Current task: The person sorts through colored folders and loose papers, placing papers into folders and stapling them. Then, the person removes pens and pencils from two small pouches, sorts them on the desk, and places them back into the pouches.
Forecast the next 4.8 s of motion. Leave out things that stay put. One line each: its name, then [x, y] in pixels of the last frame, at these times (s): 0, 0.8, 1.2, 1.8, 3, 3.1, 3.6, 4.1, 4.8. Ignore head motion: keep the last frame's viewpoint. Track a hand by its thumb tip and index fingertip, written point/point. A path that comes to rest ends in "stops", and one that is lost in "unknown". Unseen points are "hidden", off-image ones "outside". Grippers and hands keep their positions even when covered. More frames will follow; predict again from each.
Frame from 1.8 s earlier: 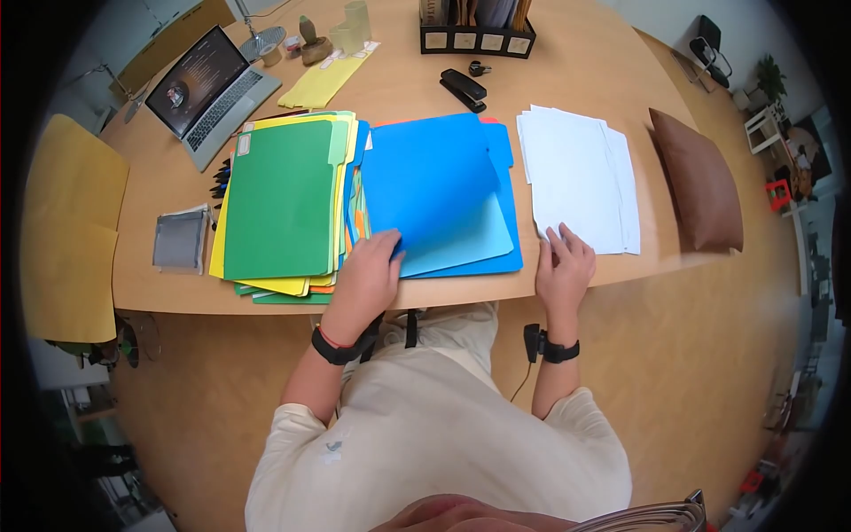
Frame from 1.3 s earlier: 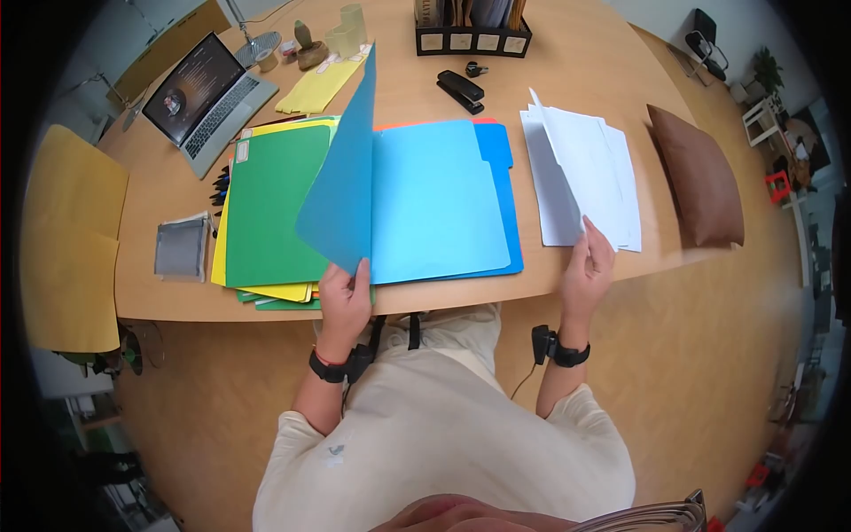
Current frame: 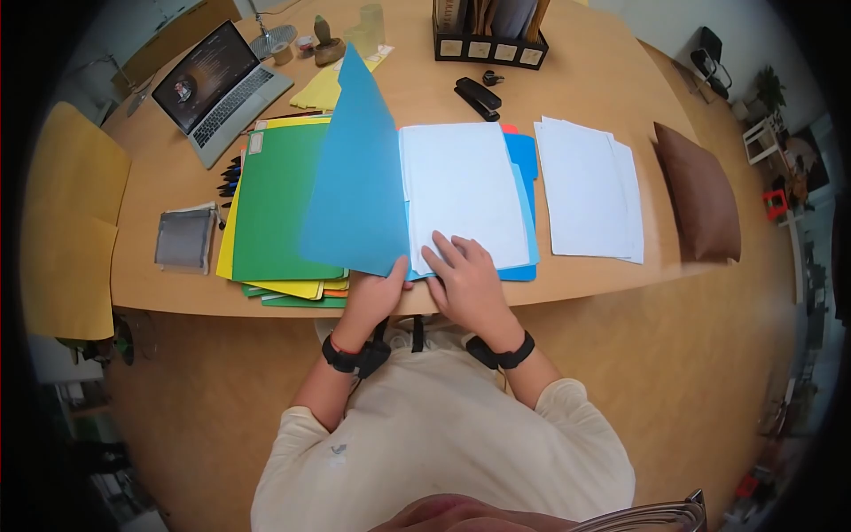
blue file folder: [372, 193] [376, 175] [368, 173] [383, 171] [392, 172] [389, 171] [389, 167] [375, 175] [461, 189]
black stapler: [477, 98] [477, 98] [473, 97] [464, 83] [452, 94] [457, 95] [465, 94] stops
left hand: [403, 258]/[404, 259] [407, 240]/[410, 263] [404, 238]/[409, 263] [403, 239]/[407, 264] [404, 238]/[411, 254] [403, 237]/[410, 254] [405, 237]/[409, 250] [405, 234]/[413, 249] [420, 254]/[418, 227]
right hand: [435, 278]/[428, 248] [443, 252]/[440, 217] [472, 92]/[487, 92] [455, 65]/[476, 65] [438, 85]/[443, 92] [449, 87]/[453, 90] [467, 84]/[481, 78] [508, 227]/[512, 215] [516, 253]/[521, 233]

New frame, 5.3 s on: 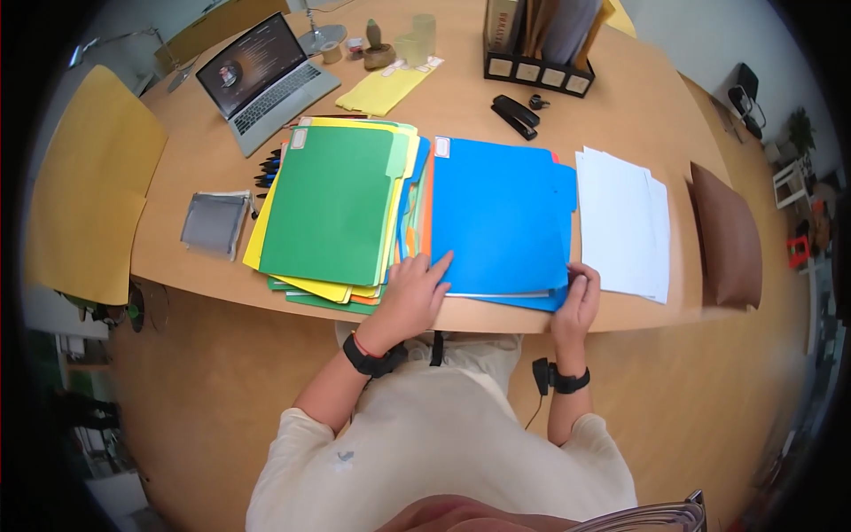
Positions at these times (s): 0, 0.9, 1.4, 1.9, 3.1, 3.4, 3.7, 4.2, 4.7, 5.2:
blue file folder: [497, 217] [497, 217] [497, 217] [497, 217] [484, 213] [358, 188] [339, 196] [304, 190] stops
blue file folder: [564, 213] [564, 213] [564, 213] [564, 213] [564, 213] [564, 213] [564, 213] [564, 213] [564, 213] [494, 211]
white paper sheets: [503, 294] [503, 294] [503, 294] [503, 294] [477, 293] hidden hidden hidden hidden hidden
left hand: [445, 287]/[450, 254] [444, 297]/[443, 254] [441, 299]/[441, 256] [446, 292]/[446, 257] [422, 264]/[430, 237] [289, 233]/[297, 215] [284, 249]/[278, 230] [451, 290]/[441, 252] [462, 299]/[451, 266] [440, 272]/[439, 261]
right hand: [578, 277]/[572, 267] [380, 91]/[392, 84] [373, 81]/[388, 78] [409, 115]/[420, 101] [556, 258]/[573, 233] [557, 263]/[573, 237] [554, 264]/[572, 237] [552, 276]/[572, 250] [569, 270]/[575, 254] [595, 278]/[605, 266]

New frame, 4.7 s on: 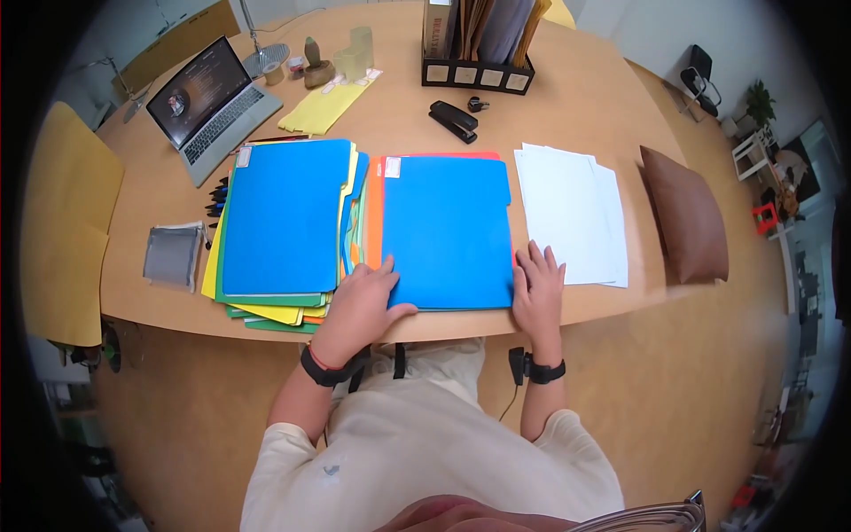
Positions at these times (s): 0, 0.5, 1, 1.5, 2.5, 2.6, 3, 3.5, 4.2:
blue file folder: [447, 231] [437, 219] [412, 225] [349, 228] [333, 220] [332, 212] [329, 213] [339, 215] [337, 212]
white paper sheets: [565, 213] [561, 209] [555, 192] [443, 231] [415, 240] stops
black stapler: [453, 121] [453, 121] [453, 121] [453, 121] [453, 121] [453, 121] [439, 115] [405, 123] [399, 132]
left hand: [410, 309]/[396, 278] [384, 286]/[383, 275] [358, 290]/[357, 271] [377, 293]/[376, 292] [371, 293]/[376, 319] [365, 291]/[371, 319] stops
right hand: [517, 269]/[523, 252] [547, 274]/[557, 260] [553, 266]/[553, 242] [416, 300]/[421, 278] [439, 105]/[451, 103] [443, 105]/[456, 100] [435, 109]/[448, 104] [395, 102]/[433, 95] [381, 103]/[406, 108]

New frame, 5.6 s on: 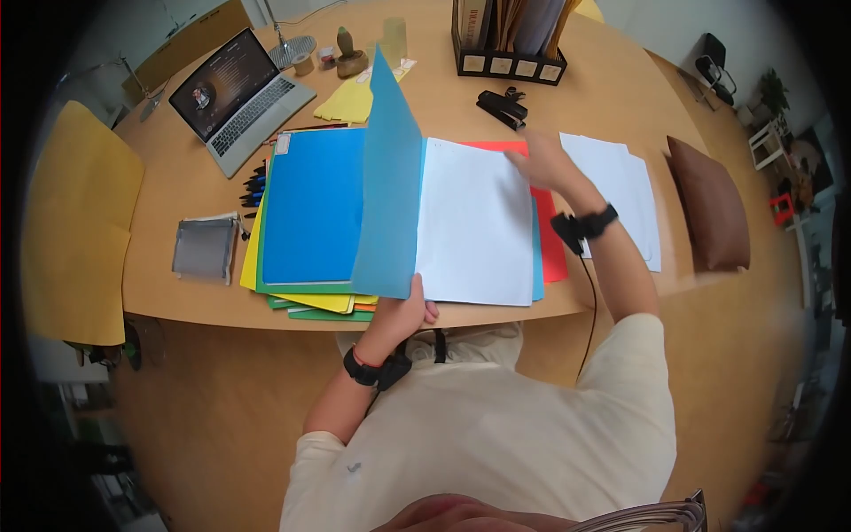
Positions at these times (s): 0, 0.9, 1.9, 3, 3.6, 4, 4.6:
blue file folder: [394, 199] [489, 207] [489, 216] [489, 216] [489, 216] [489, 216] [474, 206]
white paper sheets: [475, 223] [475, 223] [475, 223] [475, 223] [475, 223] [475, 223] [487, 293]
left hand: [421, 277]/[427, 291] [452, 276]/[445, 256] [436, 267]/[432, 260] [434, 268]/[431, 259] [437, 268]/[434, 259] [439, 268]/[433, 258] [407, 244]/[412, 235]
right hand: [509, 153]/[521, 136] [553, 269]/[541, 254] [411, 97]/[420, 98] [385, 86]/[399, 82] [428, 173]/[437, 156] [477, 178]/[480, 158] [553, 262]/[563, 238]

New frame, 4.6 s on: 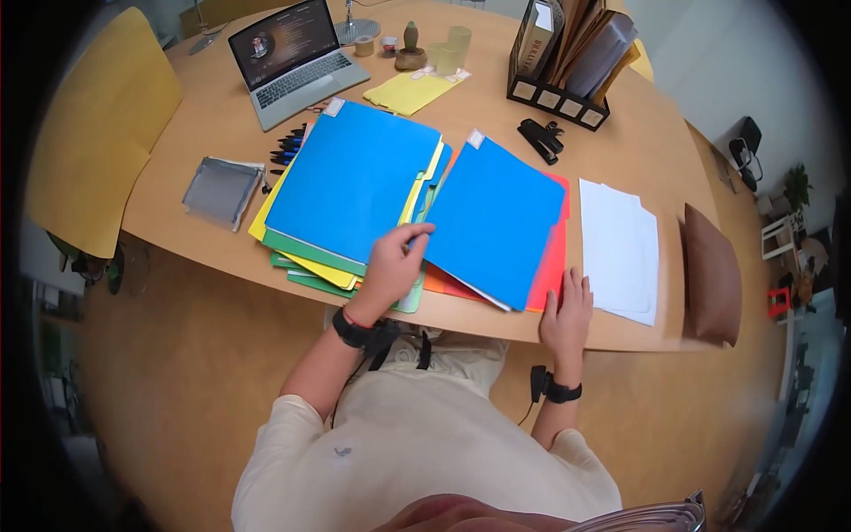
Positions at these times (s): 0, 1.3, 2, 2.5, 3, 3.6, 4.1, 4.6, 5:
blue file folder: [493, 222] [348, 169] stops
red file folder: [551, 259] [551, 259] [551, 259] [508, 226] [499, 231] [452, 230] [426, 212] [419, 216] [423, 210]
white paper sheets: [618, 249] [618, 249] [618, 249] [611, 251] [608, 253] [605, 248] [512, 236] [508, 243] [508, 242]
left hand: [424, 238]/[431, 232] [477, 303]/[469, 261] [469, 306]/[456, 273] [465, 285]/[457, 281] [448, 283]/[444, 279] [430, 286]/[428, 286] [431, 288]/[430, 285] [446, 291]/[445, 297] [445, 287]/[441, 301]
right hand: [554, 293]/[568, 273] [554, 294]/[570, 275] [582, 299]/[599, 291] [587, 300]/[592, 296] [584, 300]/[593, 297] [587, 296]/[592, 290] [474, 292]/[486, 278] [461, 306]/[473, 282] [476, 299]/[483, 278]

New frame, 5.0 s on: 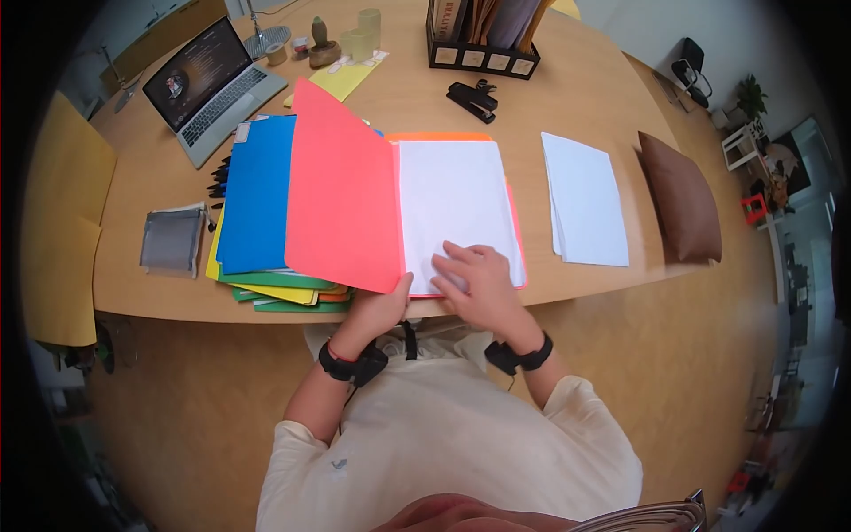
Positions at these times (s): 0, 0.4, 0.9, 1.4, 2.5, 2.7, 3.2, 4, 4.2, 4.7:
red file folder: [366, 202] [366, 191] [363, 186] [385, 187] [387, 192] [382, 189] [365, 187] [411, 201] [457, 211] [403, 182]
black stapler: [471, 101] [462, 95] [457, 90] [431, 109] [440, 115] [465, 113] [485, 104] [498, 114] stops
left hand: [407, 275]/[406, 290] [397, 269]/[400, 297] [399, 267]/[400, 291] [392, 265]/[398, 295] [393, 266]/[397, 289] [392, 263]/[397, 287] [390, 263]/[397, 292] [396, 276]/[400, 250] [421, 286]/[416, 245] [350, 233]/[354, 218]
right hand: [439, 280]/[442, 256] [464, 97]/[477, 96] [456, 88]/[466, 79] [422, 92]/[440, 89] [431, 104]/[437, 107] [456, 103]/[463, 104] [486, 104]/[501, 94] [494, 267]/[493, 240] [500, 267]/[496, 243] [501, 254]/[507, 229]

